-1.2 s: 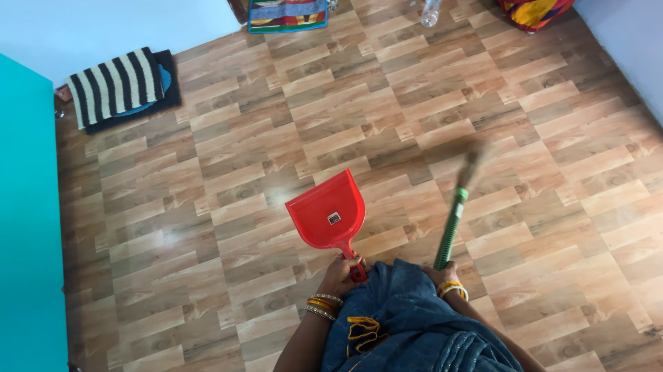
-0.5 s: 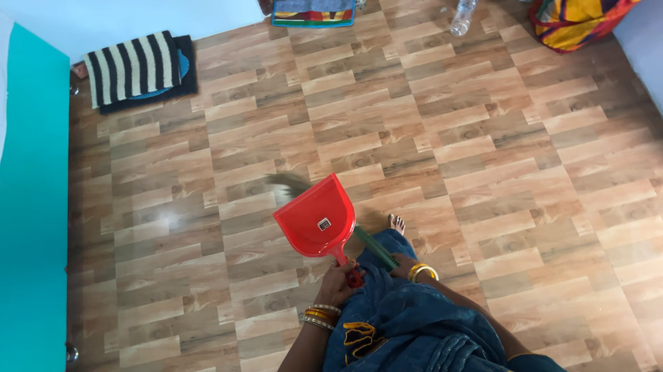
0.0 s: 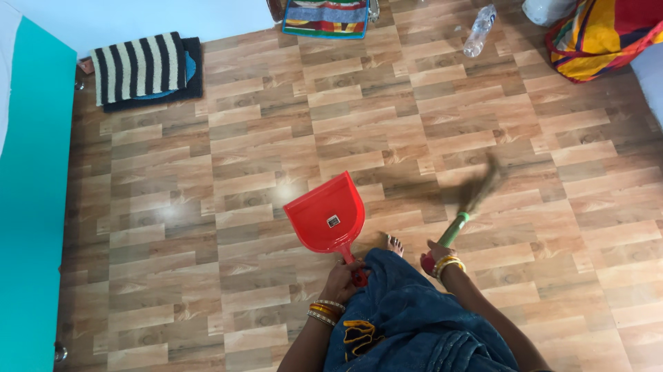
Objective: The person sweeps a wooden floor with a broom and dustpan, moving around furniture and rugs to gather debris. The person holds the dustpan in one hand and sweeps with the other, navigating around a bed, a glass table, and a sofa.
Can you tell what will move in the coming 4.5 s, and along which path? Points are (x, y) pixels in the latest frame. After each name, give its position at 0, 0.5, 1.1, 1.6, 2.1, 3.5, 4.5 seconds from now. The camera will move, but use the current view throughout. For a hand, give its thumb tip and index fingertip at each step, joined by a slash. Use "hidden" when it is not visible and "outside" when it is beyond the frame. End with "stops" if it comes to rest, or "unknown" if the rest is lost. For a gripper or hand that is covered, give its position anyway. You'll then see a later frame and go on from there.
red plastic dustpan: (326, 216) (340, 185) (341, 169) (345, 141) (316, 116) (319, 86) (314, 85)
grass broom with green handle: (463, 217) (372, 164) (428, 150) (452, 135) (353, 137) (353, 110) (399, 72)
left hand: (359, 261)/(355, 257) (374, 225)/(371, 223) (377, 204)/(373, 204) (375, 178)/(373, 179) (343, 151)/(340, 151) (345, 120)/(344, 120) (346, 110)/(345, 113)
right hand: (428, 235)/(435, 247) (402, 233)/(410, 207) (437, 205)/(444, 201) (420, 189)/(444, 186) (368, 164)/(374, 151) (361, 129)/(367, 115) (379, 105)/(387, 110)

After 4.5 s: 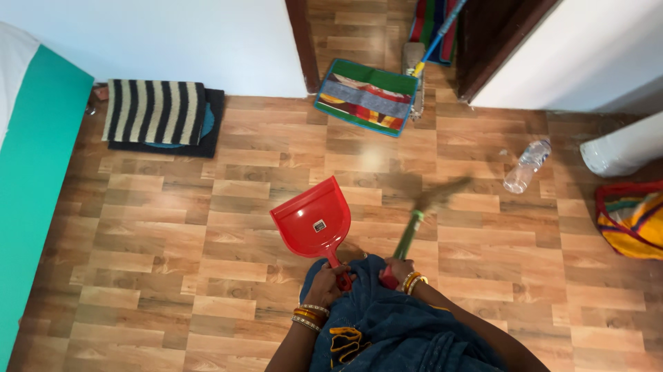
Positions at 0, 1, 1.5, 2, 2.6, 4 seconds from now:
red plastic dustpan: (313, 220) (240, 203) (220, 205) (221, 191) (237, 186) (233, 205)
grass broom with green handle: (415, 219) (338, 160) (273, 204) (292, 124) (279, 169) (248, 168)
left hand: (343, 265)/(342, 262) (276, 239)/(276, 238) (256, 237)/(255, 236) (264, 216)/(263, 216) (284, 190)/(284, 192) (279, 193)/(280, 195)
right hand: (384, 255)/(392, 259) (351, 230)/(360, 224) (333, 237)/(328, 220) (337, 186)/(342, 165) (346, 156)/(332, 151) (316, 151)/(308, 144)

